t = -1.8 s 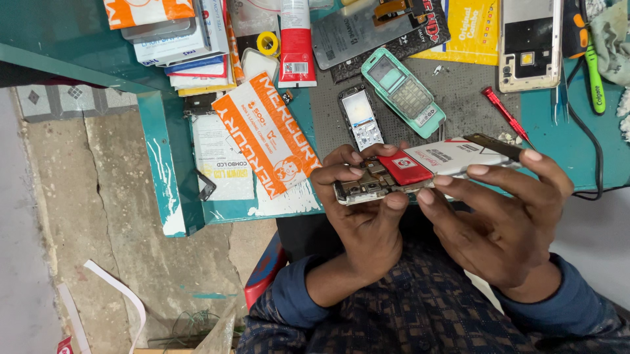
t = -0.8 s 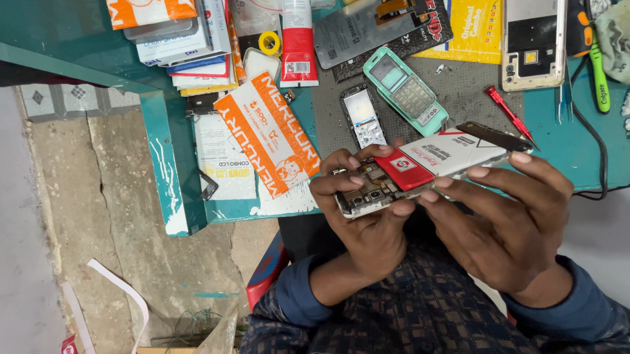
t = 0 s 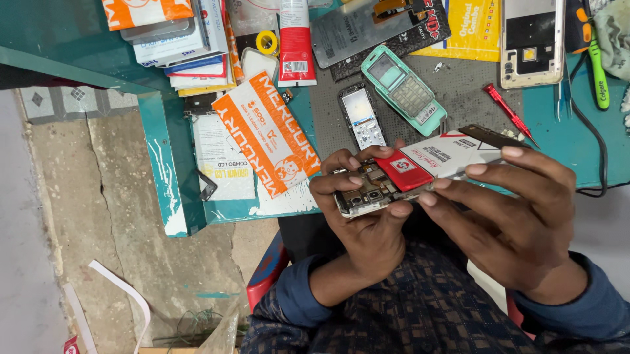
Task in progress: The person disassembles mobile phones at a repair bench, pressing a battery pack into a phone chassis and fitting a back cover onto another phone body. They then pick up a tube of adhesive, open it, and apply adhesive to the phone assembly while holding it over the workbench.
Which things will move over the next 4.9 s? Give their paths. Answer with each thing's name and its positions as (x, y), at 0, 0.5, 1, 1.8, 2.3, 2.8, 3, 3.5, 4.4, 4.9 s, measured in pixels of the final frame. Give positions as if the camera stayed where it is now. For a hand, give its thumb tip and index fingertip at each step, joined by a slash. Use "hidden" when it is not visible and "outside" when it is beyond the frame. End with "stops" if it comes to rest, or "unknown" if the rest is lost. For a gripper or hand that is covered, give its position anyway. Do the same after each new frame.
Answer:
opened smartphone with red and white battery: (429, 169) (431, 169) (431, 173) (431, 177) (432, 178) (434, 178) (434, 179) (435, 180) (428, 167) (412, 123)
left hand: (407, 209)/(355, 181) (409, 209)/(356, 181) (412, 218)/(359, 183) (414, 215)/(365, 181) (410, 209)/(367, 177) (416, 211)/(369, 176) (416, 212)/(369, 177) (416, 213)/(371, 177) (414, 186)/(370, 160) (417, 122)/(382, 116)
right hand: (427, 208)/(429, 205) (430, 209)/(436, 197) (432, 217)/(429, 212) (441, 225)/(432, 219) (456, 227)/(443, 214) (452, 228)/(442, 216) (453, 228)/(443, 218) (460, 226)/(440, 202) (448, 202)/(438, 188) (461, 147)/(445, 131)

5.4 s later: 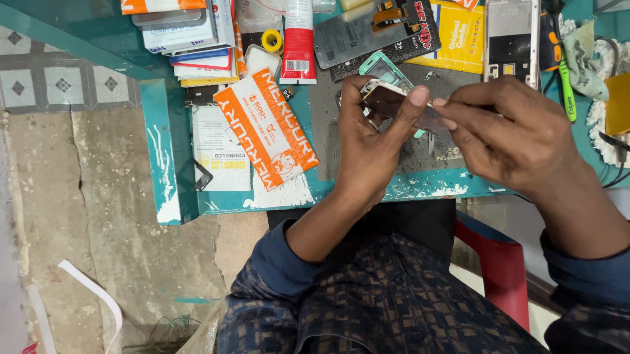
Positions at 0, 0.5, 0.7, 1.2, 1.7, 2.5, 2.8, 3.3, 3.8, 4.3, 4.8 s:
opened smartphone with red and white battery: (406, 108) (418, 90) (426, 95) (420, 100) (407, 102) (407, 85) (370, 110) (374, 126) (376, 129) (353, 151) (344, 168)
left hand: (420, 98)/(390, 89) (415, 67)/(387, 63) (421, 67)/(392, 65) (408, 72)/(408, 66) (392, 75)/(393, 74) (378, 65)/(390, 46) (299, 77)/(358, 56) (293, 85)/(347, 86) (351, 150)/(351, 77) (330, 164)/(330, 91) (310, 182)/(338, 108)
right hand: (450, 121)/(442, 105) (462, 109)/(446, 81) (444, 121)/(447, 84) (430, 110)/(454, 77) (417, 111)/(435, 78) (420, 108)/(433, 75) (404, 144)/(384, 119) (404, 156)/(397, 128) (412, 157)/(404, 140) (414, 179)/(429, 143) (486, 97)/(535, 87)

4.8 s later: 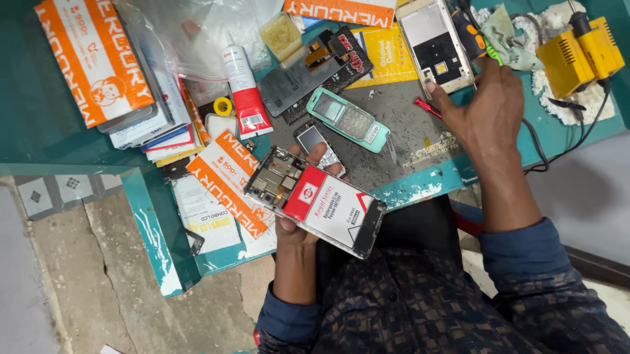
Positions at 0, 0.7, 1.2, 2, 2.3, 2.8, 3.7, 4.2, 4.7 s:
opened smartphone with red and white battery: (315, 202) (321, 205) (327, 205) (329, 207) (346, 209) (353, 197) (349, 209) (344, 216) (344, 206)
gold phone back cover: (435, 45) (428, 37) (469, 24) (422, 84) (415, 98) (422, 100) stops
left hand: (284, 224)/(297, 147) (290, 228)/(305, 147) (288, 224)/(324, 141) (293, 221)/(328, 149) (312, 219)/(347, 152) (324, 213)/(348, 145) (330, 225)/(353, 151) (328, 235)/(343, 159) (325, 232)/(350, 153)
right hand: (435, 95)/(476, 74) (440, 71)/(481, 43) (515, 7)/outside (413, 40)/(404, 43) (404, 60)/(397, 67) (372, 186)/(356, 165) (357, 225)/(347, 186) (356, 239)/(343, 196) (348, 262)/(330, 204)

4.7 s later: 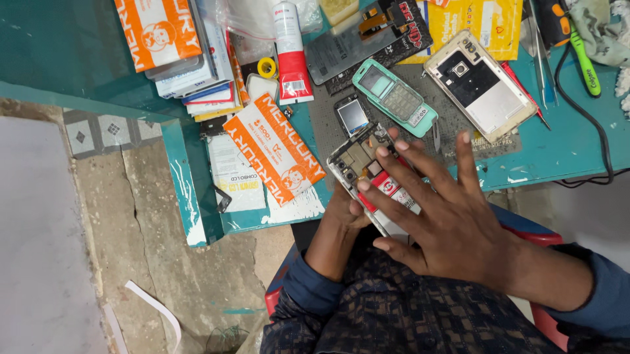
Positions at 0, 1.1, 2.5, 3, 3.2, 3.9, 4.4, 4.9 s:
opened smartphone with red and white battery: (379, 187) (393, 143) (295, 149) (287, 143) (287, 143) (318, 138) stops
left hand: (354, 210)/(392, 133) (367, 151)/(382, 112) (261, 205)/(244, 188) (273, 193)/(258, 177) (279, 193)/(264, 176) (333, 186)/(319, 164) (426, 190)/(418, 161) (426, 193)/(417, 164)
right hand: (374, 244)/(365, 183) (403, 186)/(379, 130) (312, 189)/(283, 154) (294, 186)/(272, 151) (285, 188)/(270, 151) (458, 139)/(475, 120) (513, 97)/(540, 69) (504, 106)/(522, 88)

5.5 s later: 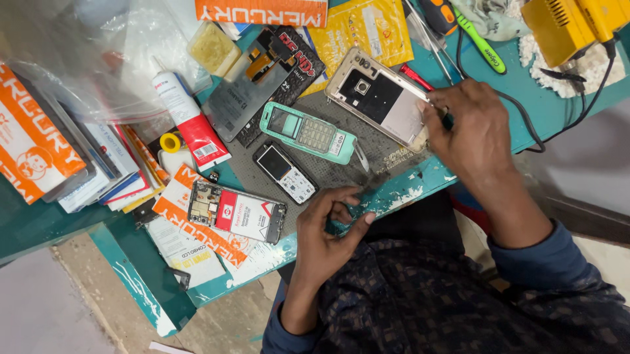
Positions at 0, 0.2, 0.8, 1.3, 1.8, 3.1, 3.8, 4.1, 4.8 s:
gold phone back cover: (384, 97) (382, 99) (443, 43) (438, 41) (357, 113) (319, 165) (321, 87) (308, 83) (303, 105)
small gold plastic frame piece: hidden hidden hidden hidden hidden (409, 150) (408, 154) (404, 153) (421, 127)
left hand: (371, 214)/(357, 188) (373, 214)/(360, 188) (319, 182)/(312, 158) (288, 178)/(283, 151) (330, 184)/(318, 151) (327, 192)/(304, 165) (303, 105)/(304, 84) (297, 98)/(297, 86) (310, 136)/(262, 100)
right hand: (426, 107)/(434, 101) (426, 107)/(432, 97) (526, 39)/(533, 37) (529, 36)/(533, 40) (422, 105)/(417, 103) (434, 125)/(443, 128) (432, 124)/(440, 128) (428, 127)/(437, 132) (426, 156)/(428, 152)

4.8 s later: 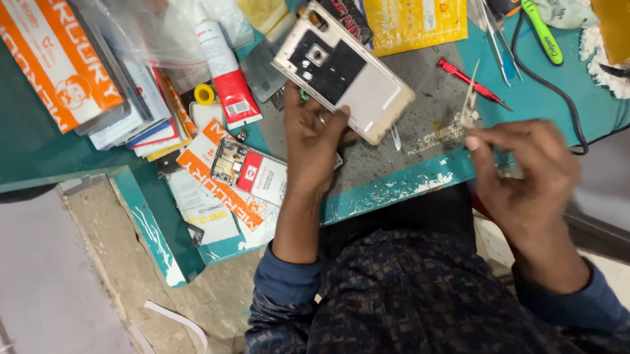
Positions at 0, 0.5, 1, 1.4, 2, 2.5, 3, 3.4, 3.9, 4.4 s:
gold phone back cover: (343, 74) (361, 104) (386, 123) (383, 124) (390, 131) (388, 154) (296, 195) (339, 225) (370, 232) (371, 231)
small gold plastic frame piece: (469, 106) (380, 78) (375, 106) (388, 83) (364, 93) (352, 114) (251, 163) (313, 185) (357, 190) (360, 190)
left hand: (346, 106)/(302, 62) (387, 146)/(348, 101) (383, 155)/(348, 106) (382, 154)/(342, 109) (393, 163)/(355, 115) (370, 131)/(365, 115) (274, 168)/(262, 153) (333, 196)/(324, 183) (376, 208)/(376, 200) (382, 204)/(382, 196)
right hand: (467, 138)/(471, 133) (374, 110)/(376, 99) (403, 96)/(408, 84) (420, 79)/(426, 76) (393, 97)/(405, 82) (381, 109)/(383, 97) (607, 105)/(587, 103) (497, 174)/(495, 167) (382, 194)/(380, 182) (385, 197)/(380, 181)

